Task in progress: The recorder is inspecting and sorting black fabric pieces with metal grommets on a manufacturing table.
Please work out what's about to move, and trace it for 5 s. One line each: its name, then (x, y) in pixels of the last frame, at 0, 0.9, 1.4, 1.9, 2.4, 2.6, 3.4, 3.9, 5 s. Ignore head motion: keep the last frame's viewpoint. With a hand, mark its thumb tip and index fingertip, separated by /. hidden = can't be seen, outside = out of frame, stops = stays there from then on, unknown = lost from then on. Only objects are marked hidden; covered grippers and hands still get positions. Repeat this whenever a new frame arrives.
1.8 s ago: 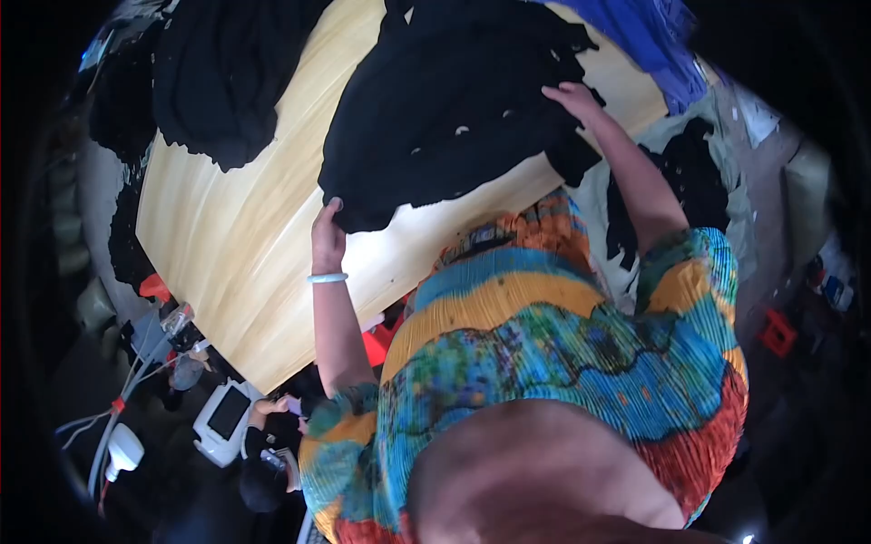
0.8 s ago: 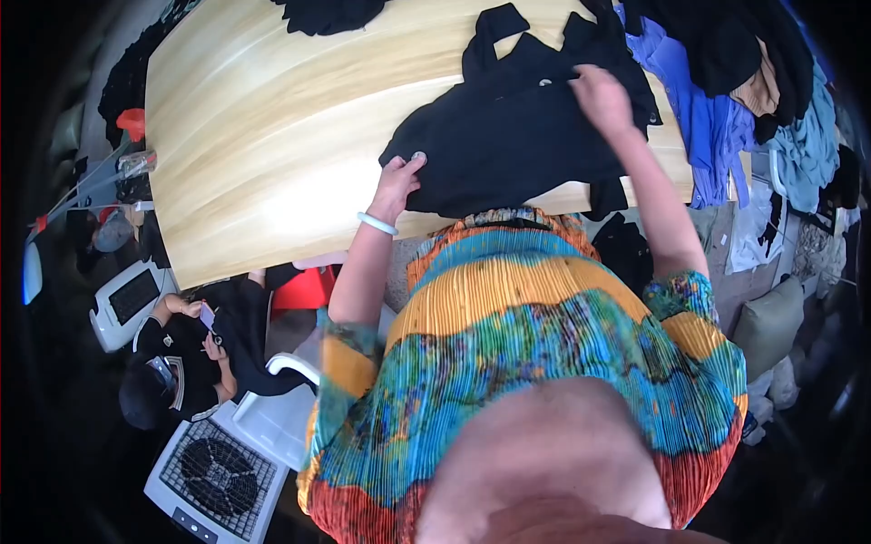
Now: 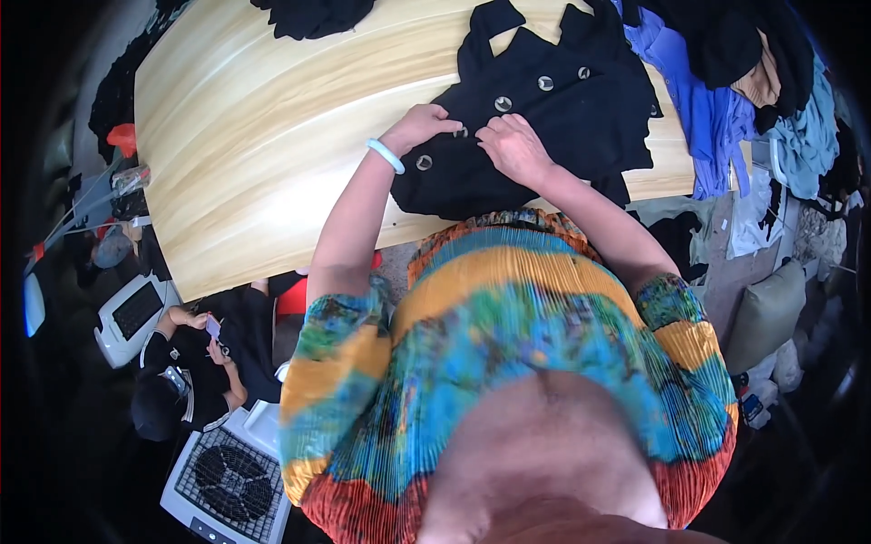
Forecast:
left hand: (460, 126)/(445, 128) (474, 121)/(467, 131) (476, 120)/(463, 131) (479, 135)/(467, 129) (471, 134)/(467, 131) (469, 135)/(469, 127) (499, 108)/(477, 108) (518, 107)/(498, 102) (524, 119)/(508, 112)
right hand: (486, 145)/(486, 139) (491, 136)/(488, 125) (492, 133)/(490, 128) (492, 133)/(491, 128) (501, 133)/(493, 129) (497, 133)/(489, 128) (527, 129)/(523, 124) (534, 127)/(531, 120) (533, 122)/(536, 110)

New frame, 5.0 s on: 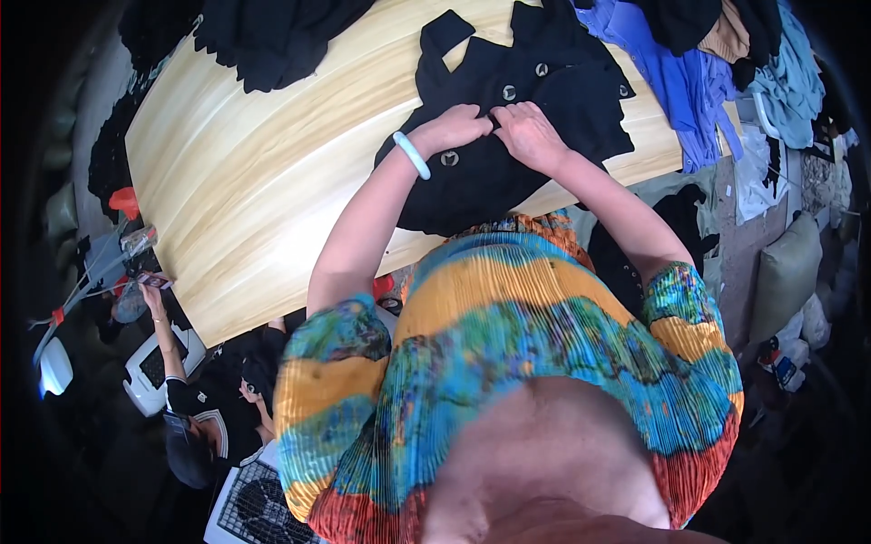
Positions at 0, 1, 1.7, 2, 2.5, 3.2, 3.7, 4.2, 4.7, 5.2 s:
black buttoned cardigan: (504, 129) (502, 128) (501, 134) (501, 133) (502, 135) (501, 123) (492, 133) (497, 133) (502, 121) (493, 111)
left hand: (487, 129)/(472, 125) (476, 141)/(466, 140) (490, 125)/(470, 122) (500, 124)/(482, 121) (504, 124)/(491, 123) (503, 142)/(497, 135) (483, 180)/(474, 164) (461, 175)/(450, 166) (501, 140)/(490, 138) (503, 118)/(501, 124)
right hand: (497, 130)/(497, 117) (499, 141)/(493, 135) (517, 146)/(508, 140) (523, 144)/(518, 137) (517, 137)/(519, 130) (525, 143)/(524, 140) (495, 172)/(498, 165) (514, 159)/(515, 153) (514, 146)/(507, 141) (514, 133)/(509, 123)

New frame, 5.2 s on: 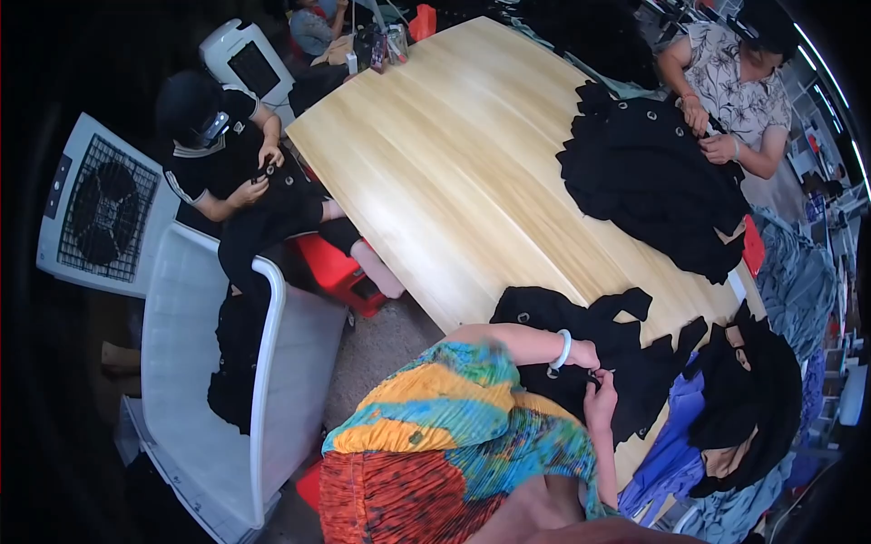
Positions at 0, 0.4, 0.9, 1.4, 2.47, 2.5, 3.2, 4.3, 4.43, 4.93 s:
black buttoned cardigan: (599, 360) (603, 358) (598, 359) (589, 362) (587, 375) (589, 375) (592, 367) stops
left hand: (595, 369)/(588, 369) (603, 371)/(595, 368) (590, 377)/(589, 368) (580, 368)/(578, 364) (586, 360)/(581, 343) (589, 361)/(583, 345) (595, 365)/(587, 364) (588, 376)/(585, 368) (586, 377)/(584, 370) (581, 376)/(582, 376)

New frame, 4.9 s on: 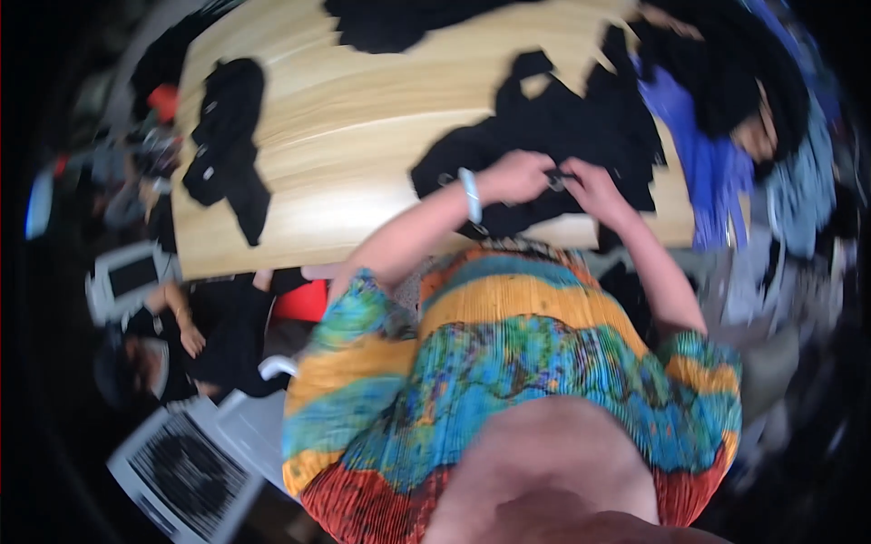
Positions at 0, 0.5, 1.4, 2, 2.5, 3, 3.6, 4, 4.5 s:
black buttoned cardigan: (551, 156) (555, 177) (599, 178) (740, 360) (720, 426) hidden hidden hidden hidden
black buttoned cardigan: hidden hidden hidden (574, 150) (574, 150) (574, 150) (561, 164) (572, 163) (570, 166)
left hand: (548, 178)/(551, 176) (546, 174)/(544, 172) (525, 183)/(537, 161) (813, 232)/(821, 316) (92, 120)/(86, 168) (282, 155)/(334, 158) (500, 183)/(487, 191) (511, 168)/(495, 173) (501, 96)/(494, 107)
right hand: (567, 182)/(564, 175) (603, 192)/(598, 178) (547, 233)/(581, 166) (767, 435)/(758, 417) (751, 415)/(761, 422) (604, 197)/(603, 188) (599, 173)/(603, 184) (609, 181)/(614, 188) (623, 165)/(622, 168)

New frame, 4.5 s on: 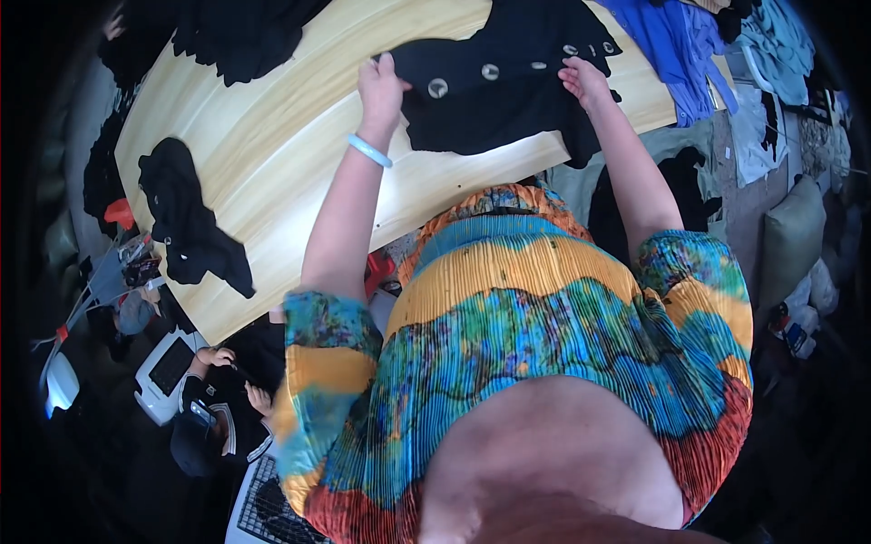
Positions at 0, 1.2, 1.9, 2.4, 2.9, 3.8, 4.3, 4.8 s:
black buttoned cardigan: (504, 84) (493, 76) (497, 66) (499, 62) (496, 64) (498, 67) (497, 64) (487, 60)
left hand: (390, 53)/(391, 65) (427, 92)/(422, 99) (454, 102)/(448, 120) (458, 96)/(455, 110) (473, 118)/(460, 115) (467, 117)/(456, 111) (463, 118)/(451, 112) (435, 106)/(422, 121)
right hand: (564, 60)/(564, 62) (468, 139)/(468, 130) (462, 106)/(457, 99) (470, 102)/(468, 95) (470, 109)/(467, 104) (480, 113)/(477, 114) (480, 110)/(475, 111) (435, 111)/(437, 99)

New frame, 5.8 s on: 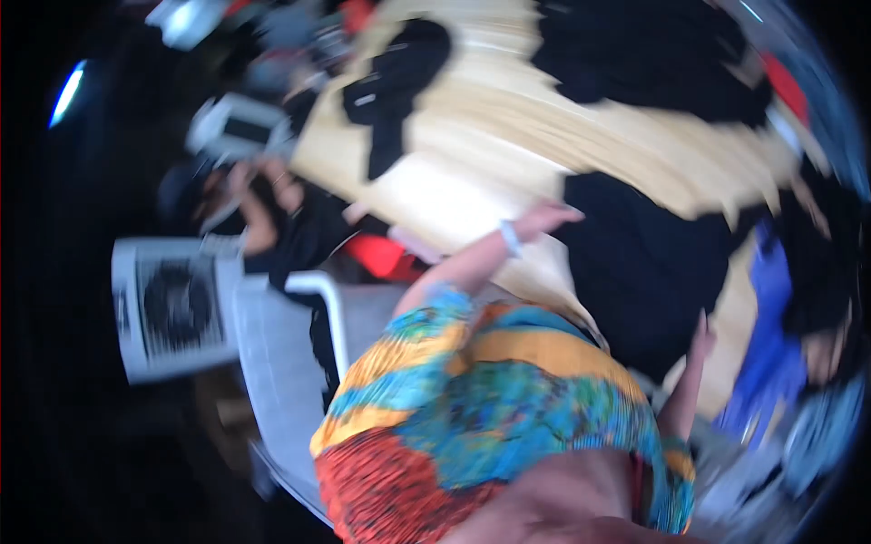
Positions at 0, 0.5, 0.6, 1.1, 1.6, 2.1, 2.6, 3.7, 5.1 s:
black buttoned cardigan: (642, 265) (636, 258) (633, 249) (656, 278) (630, 278) (646, 273) (652, 260) (649, 265) (627, 282)
left hand: (578, 218)/(576, 221) (529, 189)/(542, 186) (514, 196)/(529, 190) (543, 243)/(549, 241) (541, 227)/(542, 227) (591, 238)/(582, 229) (605, 239)/(600, 230) (597, 252)/(592, 240) (572, 242)/(572, 234)
right hand: (702, 311)/(695, 324) (774, 291)/(773, 291) (807, 309)/(808, 305) (806, 294)/(811, 287) (599, 247)/(603, 232) (590, 252)/(595, 250) (602, 248)/(603, 243) (603, 249)/(608, 245) (619, 272)/(623, 263)

